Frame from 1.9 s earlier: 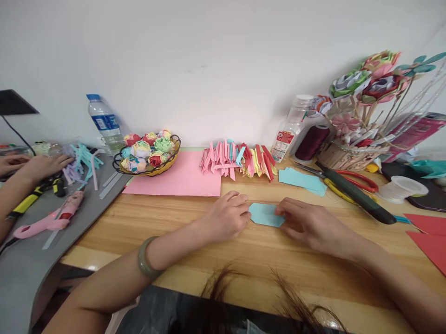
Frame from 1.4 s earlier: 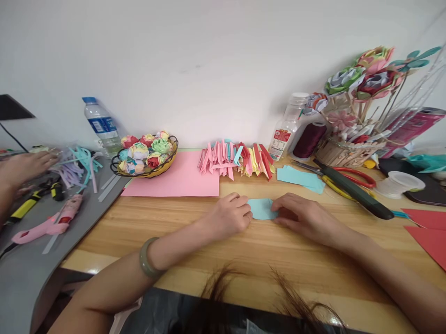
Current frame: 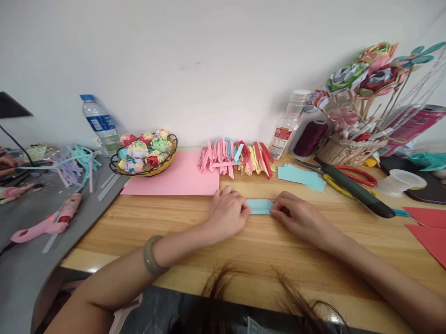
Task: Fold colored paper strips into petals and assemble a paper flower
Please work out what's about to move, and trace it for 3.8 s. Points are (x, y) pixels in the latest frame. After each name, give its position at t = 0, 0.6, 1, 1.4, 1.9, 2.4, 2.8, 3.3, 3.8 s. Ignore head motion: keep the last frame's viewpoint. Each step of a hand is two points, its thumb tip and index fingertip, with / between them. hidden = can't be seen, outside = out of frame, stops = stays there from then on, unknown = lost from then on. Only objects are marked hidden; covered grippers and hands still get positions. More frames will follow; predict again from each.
light blue paper strip: (259, 207) (259, 206) (259, 206) (261, 204) (262, 206) (260, 208) (250, 220) (260, 211) (258, 211)
left hand: (248, 208)/(246, 213) (248, 207)/(243, 211) (248, 207)/(243, 211) (253, 210)/(262, 210) (253, 218)/(253, 216) (241, 209)/(244, 207) (251, 216)/(249, 202) (251, 221)/(247, 215) (254, 222)/(247, 218)
right hand: (274, 209)/(276, 215) (274, 207)/(277, 213) (273, 207)/(278, 213) (276, 207)/(271, 208) (285, 217)/(272, 219) (283, 232)/(268, 232) (272, 223)/(254, 215) (276, 213)/(269, 212) (271, 210)/(271, 215)

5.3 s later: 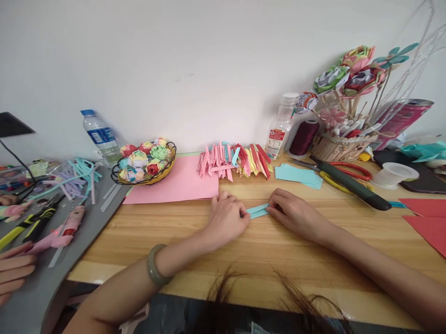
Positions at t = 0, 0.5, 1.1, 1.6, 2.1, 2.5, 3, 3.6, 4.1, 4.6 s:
left hand: (245, 213)/(243, 219) (250, 221)/(257, 215) (253, 232)/(257, 222) (251, 233)/(255, 222) (245, 231)/(256, 225) (246, 236)/(255, 224) (245, 234)/(255, 225) (256, 226)/(252, 220) (249, 213)/(248, 218) (246, 214)/(241, 215)
right hand: (269, 207)/(273, 212) (269, 207)/(274, 212) (269, 207)/(272, 209) (272, 205)/(272, 209) (279, 231)/(255, 218) (280, 230)/(257, 216) (291, 224)/(268, 211) (273, 223)/(266, 222) (267, 208)/(267, 215) (265, 207)/(269, 210)

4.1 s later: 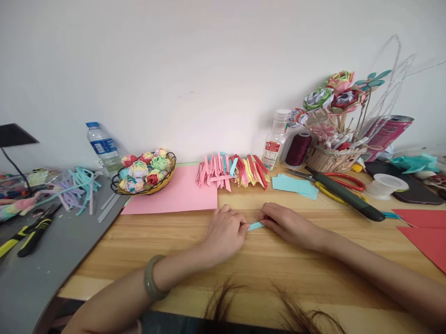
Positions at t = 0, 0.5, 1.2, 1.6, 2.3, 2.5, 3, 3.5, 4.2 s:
light blue paper strip: (255, 225) (254, 226) (254, 224) (256, 224) (254, 227) (256, 227) hidden hidden (223, 166)
left hand: (246, 224)/(245, 229) (243, 225)/(238, 226) (244, 225)/(245, 226) (249, 225)/(249, 227) (256, 232)/(251, 232) (254, 228)/(248, 232) (245, 220)/(244, 225) (219, 189)/(222, 187) (231, 189)/(232, 190)
right hand: (264, 219)/(264, 226) (262, 217)/(266, 221) (265, 218)/(265, 217) (262, 224)/(259, 225) (260, 231)/(261, 235) (261, 230)/(261, 235) (269, 222)/(270, 226) (284, 203)/(272, 202) (293, 195)/(294, 192)

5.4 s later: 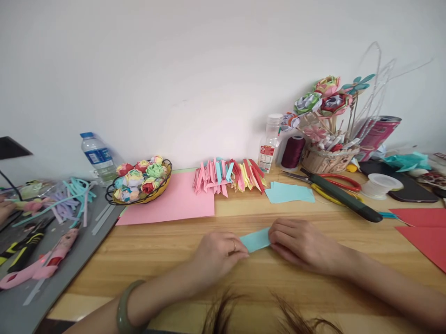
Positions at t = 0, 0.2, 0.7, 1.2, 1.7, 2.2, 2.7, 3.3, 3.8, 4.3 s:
left hand: (247, 254)/(249, 257) (242, 247)/(246, 250) (240, 239)/(240, 240) (237, 239)/(238, 237) (245, 252)/(244, 250) (250, 252)/(253, 243) (249, 251)/(255, 240) (238, 262)/(244, 251) (234, 264)/(244, 253) (235, 274)/(243, 263)
right hand: (273, 242)/(276, 247) (273, 237)/(277, 244) (272, 235)/(273, 238) (270, 234)/(271, 238) (276, 240)/(272, 243) (280, 242)/(257, 231) (279, 245)/(262, 238) (280, 240)/(264, 230) (283, 238)/(268, 228) (274, 237)/(266, 225)

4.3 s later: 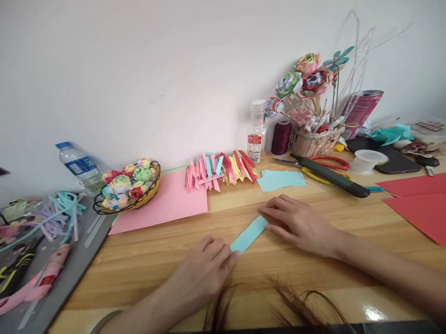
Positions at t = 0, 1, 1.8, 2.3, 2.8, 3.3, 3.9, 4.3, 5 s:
light blue paper strip: (249, 236) (258, 235) (252, 227) (252, 226) (250, 223) (250, 222) (249, 221) (247, 228) (260, 231)
left hand: (231, 266)/(239, 254) (250, 234)/(254, 216) (241, 227)/(251, 225) (244, 241)/(251, 220) (241, 242)/(250, 220) (241, 242)/(249, 222) (244, 243)/(247, 221) (233, 224)/(239, 217) (244, 239)/(247, 230)
right hand: (267, 225)/(259, 214) (269, 239)/(256, 233) (262, 229)/(261, 233) (257, 245)/(256, 243) (256, 242)/(252, 246) (253, 234)/(255, 242) (253, 234)/(255, 238) (258, 244)/(249, 241) (259, 222)/(250, 222)

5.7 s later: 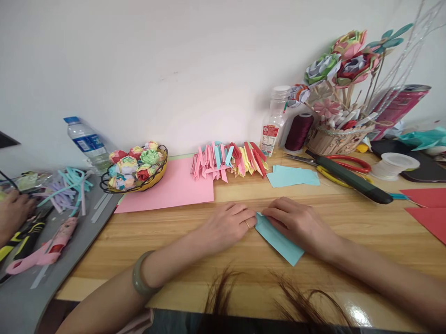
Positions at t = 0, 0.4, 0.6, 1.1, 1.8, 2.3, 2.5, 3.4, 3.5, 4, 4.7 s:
light blue paper strip: (279, 239) (279, 240) (279, 240) (282, 237) (263, 214) (264, 215) (264, 216) (265, 214) (264, 217) (279, 232) (275, 234)
left hand: (250, 226)/(257, 220) (251, 226)/(257, 220) (249, 225)/(258, 220) (249, 228)/(256, 223) (258, 239)/(260, 236) (254, 240)/(254, 240) (254, 241)/(253, 240) (258, 238)/(258, 232) (254, 232)/(255, 226) (250, 229)/(258, 223) (247, 217)/(259, 217)
right hand: (269, 217)/(263, 217) (270, 220)/(263, 220) (271, 220)/(263, 219) (286, 217)/(276, 223) (275, 223)/(267, 226) (273, 227)/(271, 232) (275, 226)/(275, 232) (281, 229)/(266, 232) (281, 236)/(262, 233) (272, 209)/(272, 213) (267, 210)/(269, 212)

